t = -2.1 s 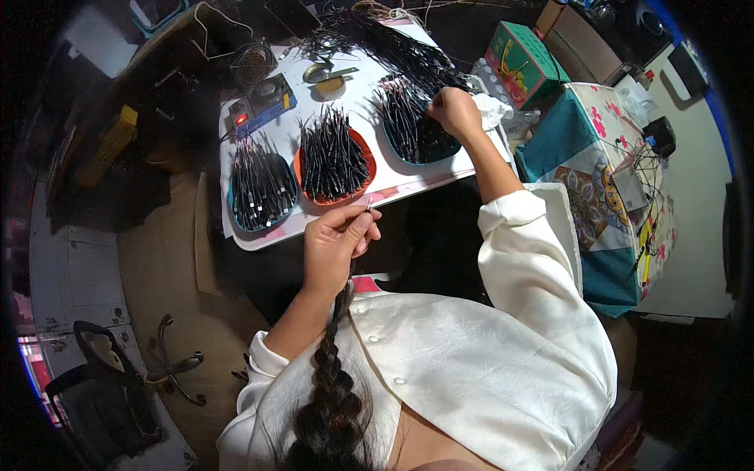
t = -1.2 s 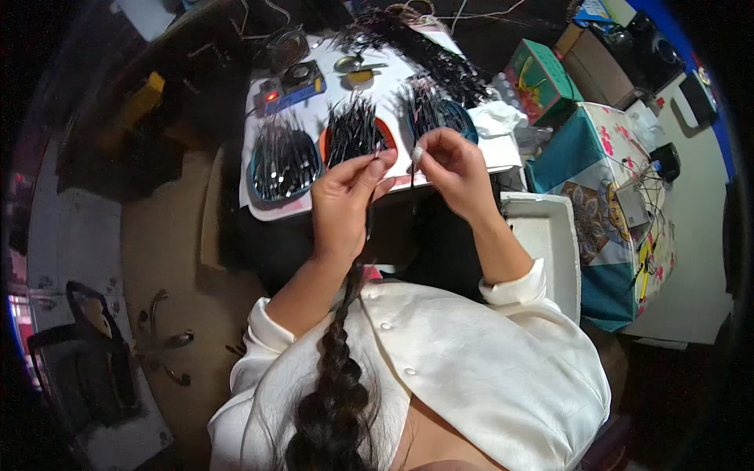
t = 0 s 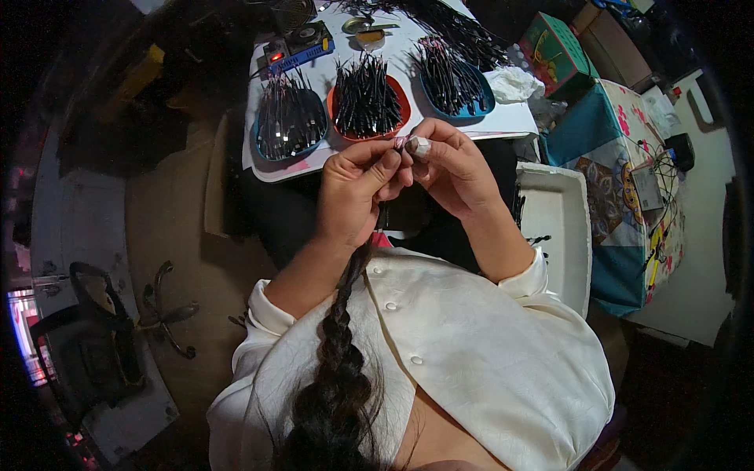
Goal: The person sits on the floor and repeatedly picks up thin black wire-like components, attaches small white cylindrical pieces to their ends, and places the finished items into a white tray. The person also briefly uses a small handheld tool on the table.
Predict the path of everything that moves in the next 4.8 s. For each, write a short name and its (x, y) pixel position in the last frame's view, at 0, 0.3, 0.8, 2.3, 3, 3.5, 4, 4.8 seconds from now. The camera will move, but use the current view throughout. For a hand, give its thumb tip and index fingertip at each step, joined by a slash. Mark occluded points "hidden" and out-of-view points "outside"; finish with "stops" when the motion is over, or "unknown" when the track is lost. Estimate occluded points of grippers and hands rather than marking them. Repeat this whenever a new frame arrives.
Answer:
bundle of black cables: (389, 183) (389, 190) (388, 199) (380, 168) (366, 161) (328, 173) (367, 208) (365, 196)
long black USB cable: hidden hidden hidden (448, 27) outside (359, 204) (382, 147) (380, 158)
left hand: (392, 155)/(406, 148) (400, 163)/(411, 155) (400, 179)/(408, 183) (389, 146)/(397, 151) (363, 119)/(376, 121) (312, 124)/(334, 118) (374, 176)/(391, 179) (372, 166)/(386, 158)
right hand: (425, 142)/(415, 139) (428, 147)/(414, 140) (419, 167)/(411, 164) (447, 30)/(460, 32) outside (377, 222)/(377, 204) (402, 124)/(391, 116) (396, 143)/(383, 132)

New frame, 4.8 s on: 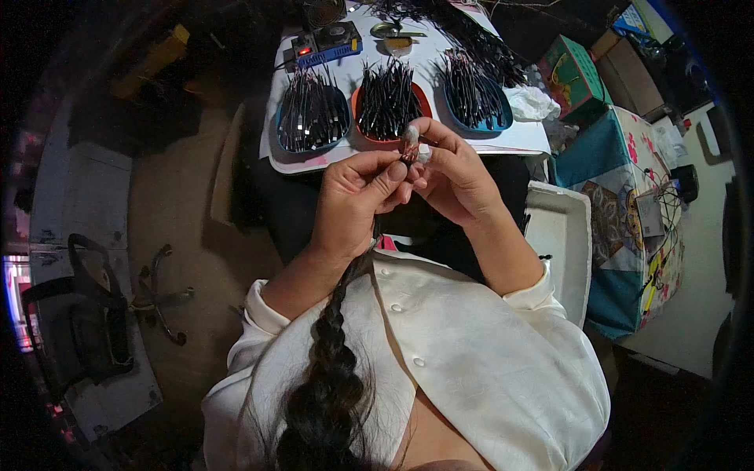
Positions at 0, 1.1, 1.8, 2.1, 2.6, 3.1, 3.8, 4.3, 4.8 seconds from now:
bundle of black cables: (388, 194) (396, 177) (386, 208) (390, 207) (414, 195) (403, 206) (402, 213) (402, 221) (396, 235)
left hand: (398, 166)/(412, 160) (405, 171)/(413, 171) (403, 196)/(411, 198) (409, 196)/(418, 200) (415, 202)/(420, 193) (417, 204)/(417, 196) (421, 213)/(423, 205) (409, 217)/(418, 221) (395, 202)/(411, 195)
right hand: (424, 146)/(411, 134) (433, 138)/(422, 147) (443, 192)/(438, 162) (439, 203)/(438, 182) (442, 190)/(438, 199) (441, 202)/(441, 188) (445, 213)/(445, 197) (437, 216)/(436, 197) (450, 194)/(449, 167)

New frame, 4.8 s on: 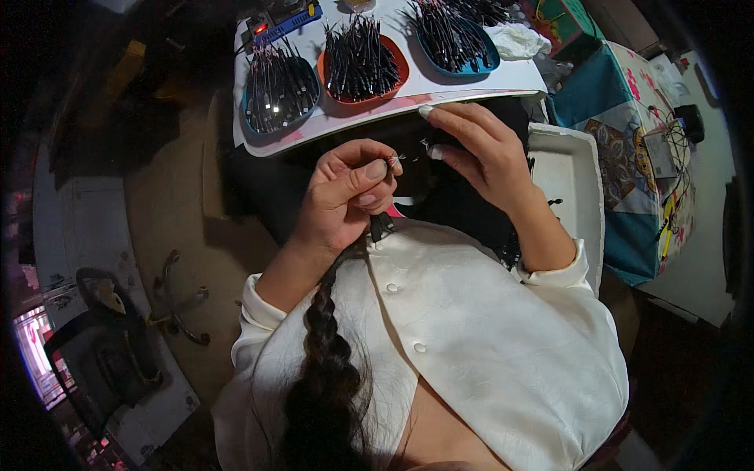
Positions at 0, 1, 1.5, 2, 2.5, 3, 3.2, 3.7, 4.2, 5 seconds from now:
bundle of black cables: (381, 206) (379, 210) (394, 190) (379, 176) outside (344, 5) (346, 5) (302, 143) (304, 148) (295, 161)
left hand: (374, 168)/(391, 158) (384, 183)/(403, 179) (404, 197)/(417, 188) (396, 179)/(405, 172) outside (345, 3)/(348, 3) (345, 2)/(349, 2) (346, 4)/(349, 4) (295, 2)/outside (274, 12)/(269, 11)
right hand: (438, 149)/(431, 119) (432, 182)/(432, 164) (431, 198)/(430, 184) (418, 179)/(424, 163) (411, 104)/(399, 89) (409, 135)/(400, 126) (408, 140)/(403, 132) (409, 142)/(409, 137) (410, 142)/(408, 136) (409, 144)/(403, 134)

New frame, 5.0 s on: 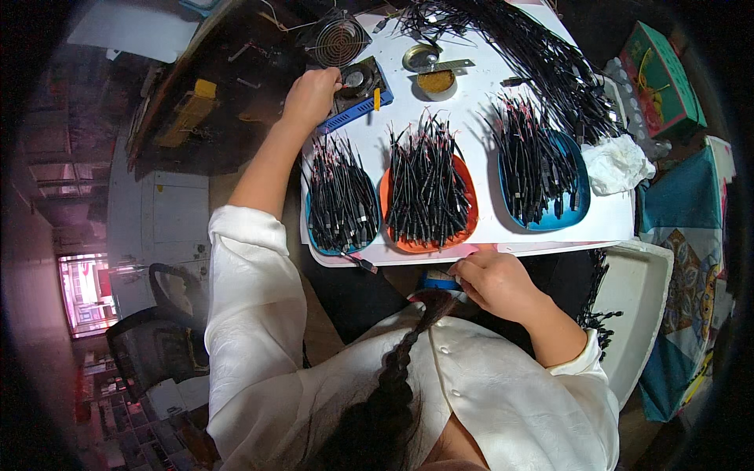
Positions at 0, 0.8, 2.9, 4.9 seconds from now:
bundle of black cables: (359, 263) (358, 260) (596, 271) (595, 278)
right hand: (465, 286)/(461, 275) (466, 283)/(460, 273) (598, 268)/(605, 274) (584, 285)/(593, 275)

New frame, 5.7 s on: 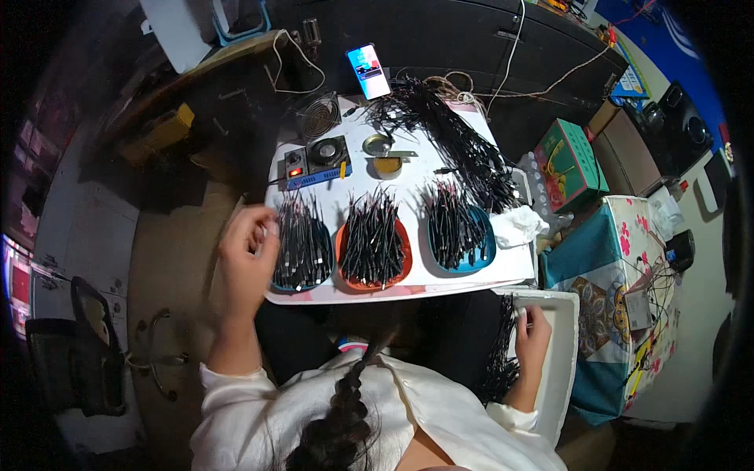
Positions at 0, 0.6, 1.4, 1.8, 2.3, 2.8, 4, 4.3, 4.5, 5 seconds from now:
short black silver-tipped cable: hidden hidden (288, 230) (285, 234) (274, 232) (341, 284) (378, 349) (370, 378) (368, 378) (382, 362)
short black thin-plug cable: hidden hidden hidden (401, 238) (407, 228) (370, 325) (394, 335) (390, 349) (392, 347) hidden
left hand: (275, 220)/(274, 206) (289, 256)/(284, 254) (288, 230)/(282, 232) (288, 229)/(282, 232) (277, 222)/(272, 221) (338, 284)/(351, 280) (384, 335)/(397, 332) (378, 345)/(391, 356) (380, 347)/(392, 358) (392, 353)/(400, 339)
right hand: (522, 314)/(522, 313) (438, 259)/(440, 254) (420, 263)/(420, 257) (403, 237)/(411, 236) (407, 219)/(413, 220) (375, 297)/(380, 292) (410, 333)/(407, 325) (409, 345)/(404, 333) (406, 348)/(403, 335) (414, 343)/(401, 332)

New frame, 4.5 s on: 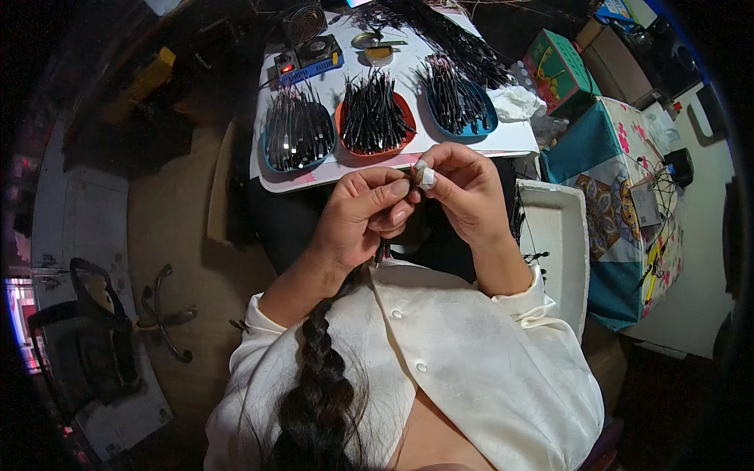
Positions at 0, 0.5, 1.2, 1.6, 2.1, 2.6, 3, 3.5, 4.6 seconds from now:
short black silver-tipped cable: (388, 224) (400, 206) (387, 181) (390, 168) (400, 181) (410, 188) (415, 189) (420, 203) (390, 173)
short black connector cable: hidden hidden (453, 96) (444, 127) (411, 168) (425, 164) (430, 166) hidden hidden
left hand: (397, 181)/(412, 194) (410, 195)/(416, 183) (398, 165)/(404, 161) (391, 136)/(398, 129) (407, 153)/(416, 144) (416, 169)/(424, 159) (420, 171)/(431, 160) (427, 186)/(440, 183) (391, 149)/(402, 155)
right hand: (427, 177)/(420, 166) (435, 170)/(417, 169) (455, 87)/(463, 91) (451, 106)/(455, 105) (419, 177)/(426, 171) (445, 161)/(438, 155) (446, 165)/(439, 156) (447, 176)/(441, 170) (500, 39)/(505, 47)

